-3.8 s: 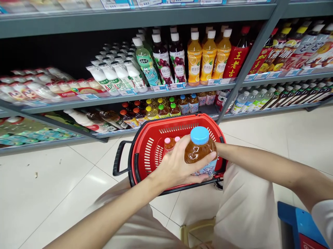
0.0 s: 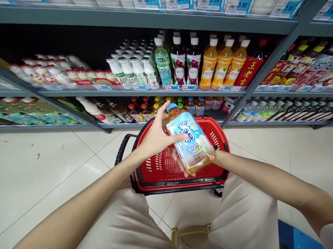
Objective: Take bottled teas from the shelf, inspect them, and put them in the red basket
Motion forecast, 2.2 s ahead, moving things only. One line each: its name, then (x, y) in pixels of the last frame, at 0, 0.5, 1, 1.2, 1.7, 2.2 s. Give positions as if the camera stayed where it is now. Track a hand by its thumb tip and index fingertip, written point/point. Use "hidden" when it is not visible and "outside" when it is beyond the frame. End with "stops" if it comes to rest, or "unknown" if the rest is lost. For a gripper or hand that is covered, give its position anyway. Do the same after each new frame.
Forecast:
blue-capped jasmine tea bottle: (188, 140) (179, 136) (171, 139) (172, 140) (168, 142) (167, 144)
left hand: (187, 137)/(170, 102) (165, 113)/(161, 107) (164, 117)/(162, 112) (165, 121)/(164, 115) (157, 116)/(157, 115) (153, 114)/(155, 113)

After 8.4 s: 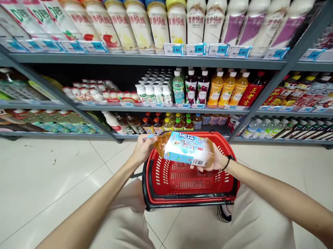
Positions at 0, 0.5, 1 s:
blue-capped jasmine tea bottle: (183, 148) (179, 155) (188, 155)
left hand: (157, 135)/(155, 142) (175, 136)/(174, 132) (192, 157)/(180, 136)
right hand: (203, 140)/(187, 158) (190, 164)/(182, 157) (193, 146)/(186, 150)

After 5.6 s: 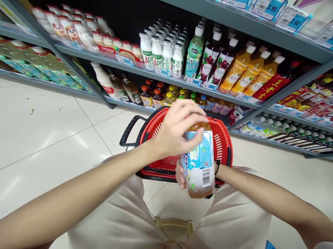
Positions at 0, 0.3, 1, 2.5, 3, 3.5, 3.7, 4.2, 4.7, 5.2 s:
blue-capped jasmine tea bottle: (198, 158) (190, 152) (182, 131) (181, 143) (181, 144) (181, 145) stops
left hand: (202, 130)/(206, 122) (195, 116)/(193, 122) (172, 98)/(174, 102) (182, 114)/(181, 115) (183, 117)/(184, 119) (185, 118)/(185, 120) stops
right hand: (193, 152)/(183, 171) (193, 139)/(183, 150) (201, 131)/(180, 135) (181, 155)/(179, 143) (180, 156)/(178, 146) (179, 156)/(178, 146) (179, 157)/(178, 146) (178, 158)/(178, 147) stops

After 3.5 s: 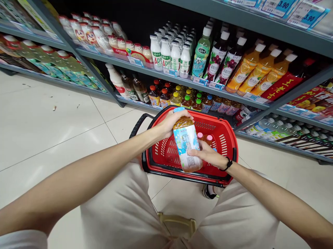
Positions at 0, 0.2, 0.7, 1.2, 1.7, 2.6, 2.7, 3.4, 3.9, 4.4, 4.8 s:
blue-capped jasmine tea bottle: (187, 142) (186, 142) (187, 143) (187, 144) (187, 144) (187, 145) (187, 145) (187, 144) (187, 145) (199, 132) (202, 136)
left hand: (191, 116)/(191, 118) (191, 116)/(191, 118) (191, 117)/(191, 119) (191, 117)/(191, 120) (191, 118)/(191, 120) (191, 118)/(191, 121) (191, 118)/(191, 121) (191, 119)/(191, 121) (192, 119)/(192, 120) (197, 120)/(199, 109) (208, 133)/(204, 109)
right hand: (185, 152)/(183, 143) (184, 153)/(183, 143) (184, 154)/(183, 144) (184, 154)/(183, 146) (185, 154)/(183, 146) (184, 154)/(183, 147) (184, 154)/(183, 147) (183, 155)/(182, 148) (183, 154)/(182, 148) (208, 130)/(196, 133) (213, 121)/(192, 130)

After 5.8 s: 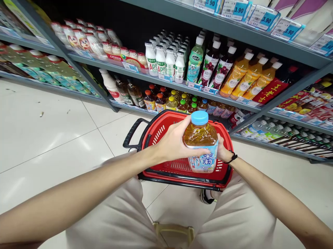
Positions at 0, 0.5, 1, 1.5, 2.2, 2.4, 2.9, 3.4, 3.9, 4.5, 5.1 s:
blue-capped jasmine tea bottle: (201, 143) (197, 142) (190, 130) (189, 134) (187, 134) (186, 135) (186, 136) (189, 138) (190, 138) (186, 135) (191, 148)
left hand: (205, 153)/(202, 123) (199, 133)/(195, 115) (187, 112)/(189, 115) (188, 119)/(189, 115) (190, 130)/(194, 112) (189, 135)/(195, 116) (189, 141)/(196, 121) (192, 147)/(201, 127) (192, 147)/(201, 130) (181, 106)/(187, 114) (187, 121)/(187, 132)
right hand: (215, 129)/(193, 130) (209, 124)/(186, 135) (197, 135)/(185, 135) (202, 130)/(188, 132) (186, 151)/(186, 141) (184, 153)/(187, 140) (183, 155)/(185, 142) (185, 158)/(184, 139) (184, 159)/(182, 138) (192, 137)/(183, 142) (198, 144)/(188, 159)

